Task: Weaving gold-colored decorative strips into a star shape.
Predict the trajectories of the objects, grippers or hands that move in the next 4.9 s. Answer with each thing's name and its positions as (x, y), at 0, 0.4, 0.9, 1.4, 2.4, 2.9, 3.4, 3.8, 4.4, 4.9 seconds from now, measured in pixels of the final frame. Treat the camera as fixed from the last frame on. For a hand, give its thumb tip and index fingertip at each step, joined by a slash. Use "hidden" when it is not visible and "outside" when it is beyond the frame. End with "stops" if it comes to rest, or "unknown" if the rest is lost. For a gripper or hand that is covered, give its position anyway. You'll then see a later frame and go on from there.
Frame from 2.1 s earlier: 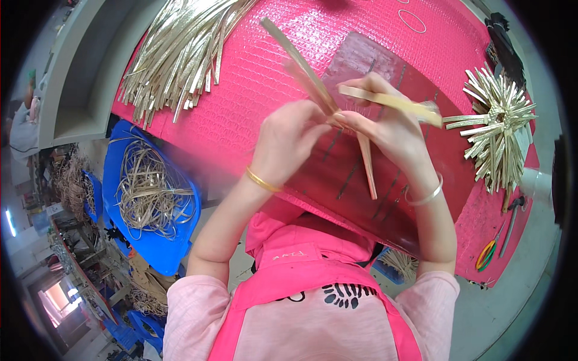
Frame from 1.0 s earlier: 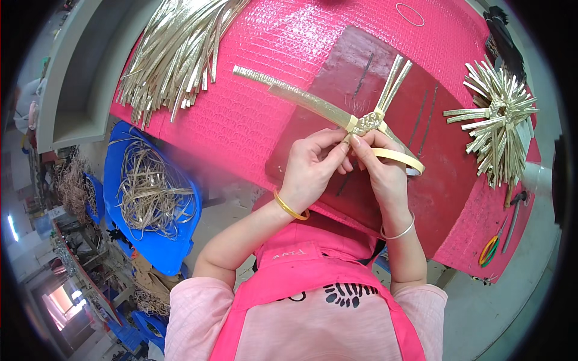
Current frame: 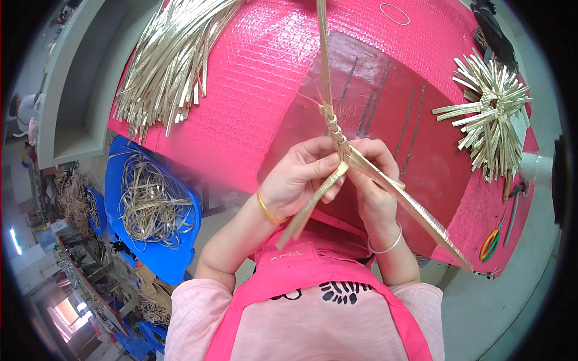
woven gold strip star: (337, 135) (352, 136) (323, 114) (399, 119) (491, 85) (498, 96) stops
roll of masking tape: (387, 179) (377, 176) (364, 151) (401, 131) (409, 136) (415, 124) (434, 129) stops
bunch of gold strips: hidden hidden hidden hidden (191, 35) (242, 74) (245, 83) stops
gold strips woven into a star: hidden hidden hidden hidden hidden hidden (318, 86) (355, 118) (374, 137) (371, 144)
left hand: (330, 159)/(343, 147) (326, 164)/(331, 149) (313, 143)/(326, 133) (382, 155)/(385, 138) (208, 45)/(195, 18) (262, 85)/(243, 56) (309, 87)/(309, 85) (342, 141)/(344, 134) (286, 71)/(274, 71) (294, 83)/(284, 79)
right hand: (348, 163)/(353, 154) (338, 161)/(339, 158) (378, 129)/(372, 130) (413, 149)/(418, 122) (492, 85)/(502, 69) (398, 141)/(408, 133) (362, 135)/(357, 127) (357, 121)/(353, 128) (378, 136)/(371, 136) (374, 147)/(369, 145)

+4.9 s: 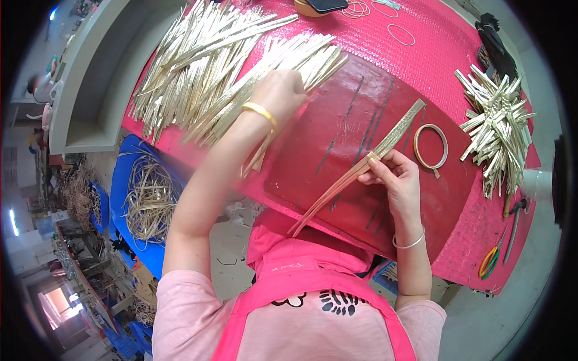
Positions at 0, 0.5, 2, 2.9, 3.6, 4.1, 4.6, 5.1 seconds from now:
gold strips woven into a star: (373, 158) (383, 141) (374, 138) (361, 119) (365, 116) (363, 120) (362, 123) (360, 118)
taped pair of gold strips: (294, 92) (365, 133) (364, 133) hidden hidden hidden hidden hidden
left hand: (304, 98)/(295, 94) (368, 135)/(365, 130) (366, 152)/(372, 139) (356, 123)/(343, 121) (356, 127)/(355, 128) (353, 128)/(347, 123) (340, 125)/(341, 117) (350, 132)/(345, 123)
right hand: (375, 161)/(371, 159) (392, 146)/(385, 137) (379, 146)/(371, 142) (372, 131)/(378, 124) (370, 127)/(369, 124) (367, 131)/(364, 119) (366, 136)/(364, 137) (364, 133)/(367, 126)

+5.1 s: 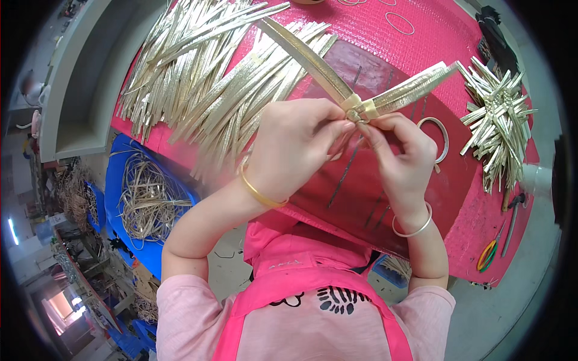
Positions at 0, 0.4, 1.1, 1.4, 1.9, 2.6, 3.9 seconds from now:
gold strips woven into a star: (359, 113) (373, 101) (370, 116) (353, 115) (354, 118) (363, 108) (359, 101)
left hand: (349, 128)/(343, 118) (364, 107)/(359, 103) (345, 119)/(338, 121) (343, 129)/(348, 135) (346, 147)/(346, 142) (354, 125)/(351, 124) (347, 120)/(348, 122)
right hand: (364, 129)/(366, 121) (371, 123)/(371, 107) (364, 125)/(361, 126) (357, 128)/(352, 115) (362, 131)/(357, 129) (367, 115)/(362, 111) (359, 123)/(360, 109)

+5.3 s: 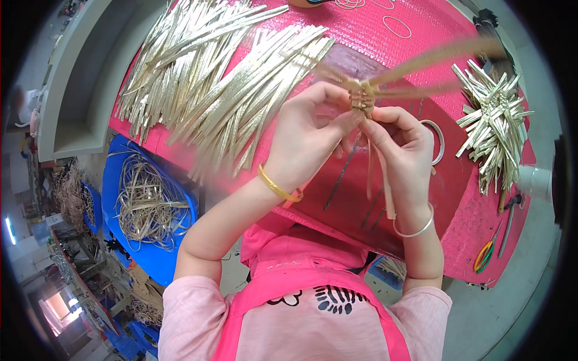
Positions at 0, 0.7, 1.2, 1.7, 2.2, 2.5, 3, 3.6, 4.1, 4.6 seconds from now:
roll of masking tape: (432, 142) (432, 142) (432, 142) (432, 142) (428, 139) (423, 159) (455, 183) (406, 173) (406, 185) (405, 169)
gold strips woven into a star: (362, 98) (360, 112) (364, 121) (378, 144) (379, 146) (391, 164) (359, 126) (370, 125) (387, 138) (379, 133)
left hand: (356, 111)/(354, 107) (357, 134)/(361, 140) (356, 142)/(359, 145) (369, 163)/(369, 164) (366, 166)/(369, 167) (378, 179)/(383, 178) (349, 151)/(353, 148) (353, 152)/(362, 141) (356, 158)/(355, 130) (357, 142)/(355, 133)
right hand: (366, 120)/(364, 113) (370, 129)/(367, 126) (373, 141)/(369, 139) (387, 123)/(379, 125) (442, 142)/(437, 131) (422, 157)/(426, 148) (415, 161)/(414, 165) (366, 146)/(366, 156) (368, 160)/(369, 157) (370, 142)/(374, 139)

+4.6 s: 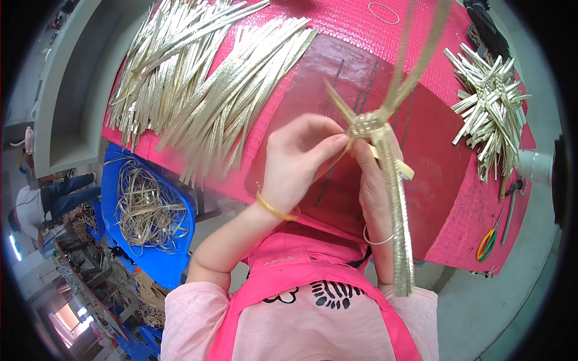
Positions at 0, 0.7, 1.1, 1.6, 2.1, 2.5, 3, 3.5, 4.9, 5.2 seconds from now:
roll of masking tape: (394, 163) (391, 168) (414, 204) (387, 121) (407, 179) (393, 171) (390, 189) (392, 193) (399, 155) (399, 155)
gold strips woven into a star: (366, 125) (341, 106) (346, 125) (349, 130) (353, 137) (357, 143) (384, 166) (341, 139) (438, 140) (493, 97)
left hand: (343, 137)/(340, 127) (344, 132)/(351, 130) (366, 181)/(367, 165) (339, 150)/(333, 146) (332, 153)/(344, 151) (341, 164)/(349, 158) (347, 158)/(359, 144) (338, 162)/(346, 154) (394, 178)/(398, 166) (278, 68)/(269, 69)
right hand: (356, 136)/(361, 132) (371, 141)/(371, 145) (424, 189)/(410, 140) (342, 127)/(355, 118) (370, 150)/(369, 160) (354, 156)/(353, 166) (363, 170)/(365, 161) (355, 174)/(359, 167) (427, 140)/(422, 130) (531, 121)/(535, 120)

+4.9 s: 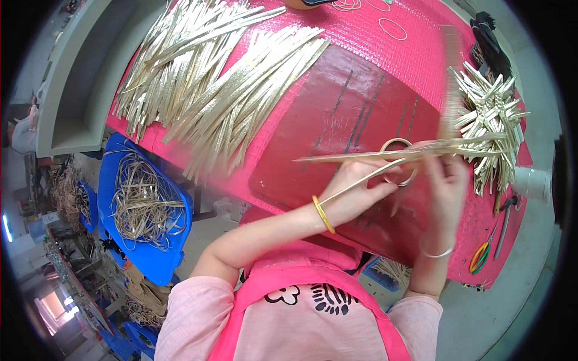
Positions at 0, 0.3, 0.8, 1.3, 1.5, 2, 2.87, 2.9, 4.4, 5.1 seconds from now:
gold strips woven into a star: (438, 149) (491, 112) stops
gold strips woven into a star: hidden (287, 77) (355, 131) (364, 130) (373, 117) (370, 130) (364, 122) (363, 122) (365, 111) (379, 140)
taped pair of gold strips: hidden hidden hidden (331, 74) (355, 117) (357, 123) (352, 118) (353, 118) (356, 104) (380, 127)
left hand: (395, 185)/(399, 174) (290, 73)/(281, 73) (277, 55)/(271, 55) (329, 71)/(332, 70) (354, 120)/(358, 116) (361, 124)/(355, 119) (344, 133)/(344, 121) (341, 130)/(341, 118) (362, 126)/(359, 130) (369, 151)/(362, 149)
right hand: (427, 151)/(423, 141) (528, 138)/(533, 137) (356, 125)/(347, 128) (370, 131)/(367, 129) (380, 119)/(377, 115) (371, 138)/(370, 129) (372, 132)/(366, 120) (372, 130)/(368, 119) (377, 125)/(375, 122) (388, 122)/(383, 116)

